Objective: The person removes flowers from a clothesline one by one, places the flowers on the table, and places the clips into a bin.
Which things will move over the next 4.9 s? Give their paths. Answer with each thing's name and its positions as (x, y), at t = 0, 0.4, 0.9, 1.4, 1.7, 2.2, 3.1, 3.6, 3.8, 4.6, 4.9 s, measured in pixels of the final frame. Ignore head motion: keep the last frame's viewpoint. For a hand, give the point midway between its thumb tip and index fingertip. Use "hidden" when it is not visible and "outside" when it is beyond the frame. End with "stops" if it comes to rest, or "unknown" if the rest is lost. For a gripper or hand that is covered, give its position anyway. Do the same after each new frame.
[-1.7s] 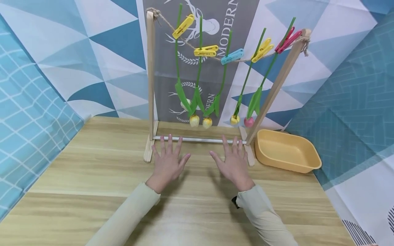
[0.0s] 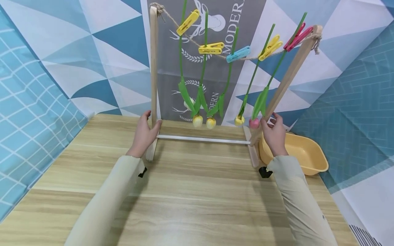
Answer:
left hand: (150, 115) (152, 112) (153, 114) (153, 116) (153, 118) (153, 120) stops

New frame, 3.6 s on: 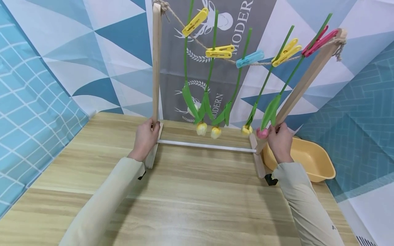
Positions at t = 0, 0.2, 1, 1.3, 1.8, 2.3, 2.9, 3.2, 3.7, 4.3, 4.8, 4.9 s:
white tulip: (186, 89) (186, 89) (186, 89) (186, 89) (186, 89) (186, 89) (186, 89) (186, 89) (186, 89) (185, 94) (182, 96) (182, 96)
left hand: (153, 125) (153, 125) (155, 124) (152, 123) (152, 120) (163, 107) (173, 83) (177, 71) (183, 59) stops
right hand: (272, 125) (272, 125) (273, 124) (279, 127) (276, 125) (256, 113) (225, 86) (209, 60) (197, 17) (199, 9) (194, 10) (193, 11)

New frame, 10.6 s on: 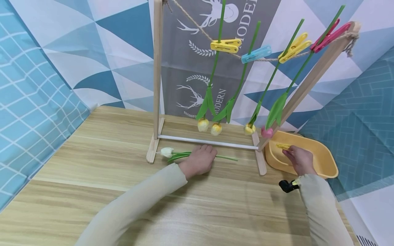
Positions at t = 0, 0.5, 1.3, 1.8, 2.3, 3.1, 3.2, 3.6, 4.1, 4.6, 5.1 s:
white tulip: (187, 154) (186, 155) (186, 155) (185, 155) (184, 155) (182, 147) (181, 145) (189, 152) stops
left hand: (208, 158) (205, 158) (203, 157) (203, 158) (203, 157) (195, 153) (194, 152) (190, 141) (187, 122) (192, 99) (200, 81)

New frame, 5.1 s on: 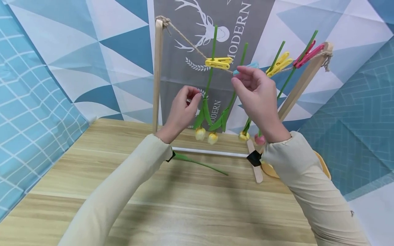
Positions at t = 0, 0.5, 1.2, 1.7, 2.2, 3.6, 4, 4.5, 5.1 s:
pale yellow tulip: (205, 105) (205, 105) (206, 109) (204, 114) (200, 118) (206, 97) (208, 110) (182, 134) (183, 146)
yellow clothespin: (219, 63) (219, 63) (219, 62) (219, 63) (219, 62) (262, 57) (270, 81) (278, 112) (284, 128)
left hand: (196, 93) (204, 83) (212, 79) (211, 79) (210, 79) (203, 101) (207, 115) (207, 133) (207, 148)
right hand: (232, 73) (226, 60) (222, 58) (222, 58) (222, 58) (267, 56) (276, 78) (283, 111) (288, 127)

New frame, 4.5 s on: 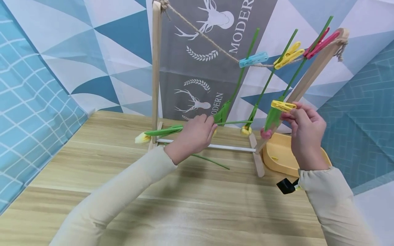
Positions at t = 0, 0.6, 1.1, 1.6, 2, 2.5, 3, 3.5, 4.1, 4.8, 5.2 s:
pale yellow tulip: (183, 128) (184, 140) (186, 147) (189, 155) (188, 157) (190, 158) (190, 158) (191, 157) (190, 156) (196, 158) (196, 158)
yellow clothespin: (284, 106) (290, 122) (291, 135) (289, 145) (281, 145) (274, 151) stops
left hand: (209, 127) (208, 143) (208, 152) (209, 163) (208, 165) (205, 167) (202, 166) (204, 166) (203, 166) (200, 163) (197, 147)
right hand: (291, 105) (295, 122) (296, 134) (293, 143) (286, 145) (276, 148) (273, 153) (273, 154) (276, 152) (278, 143) (275, 138)

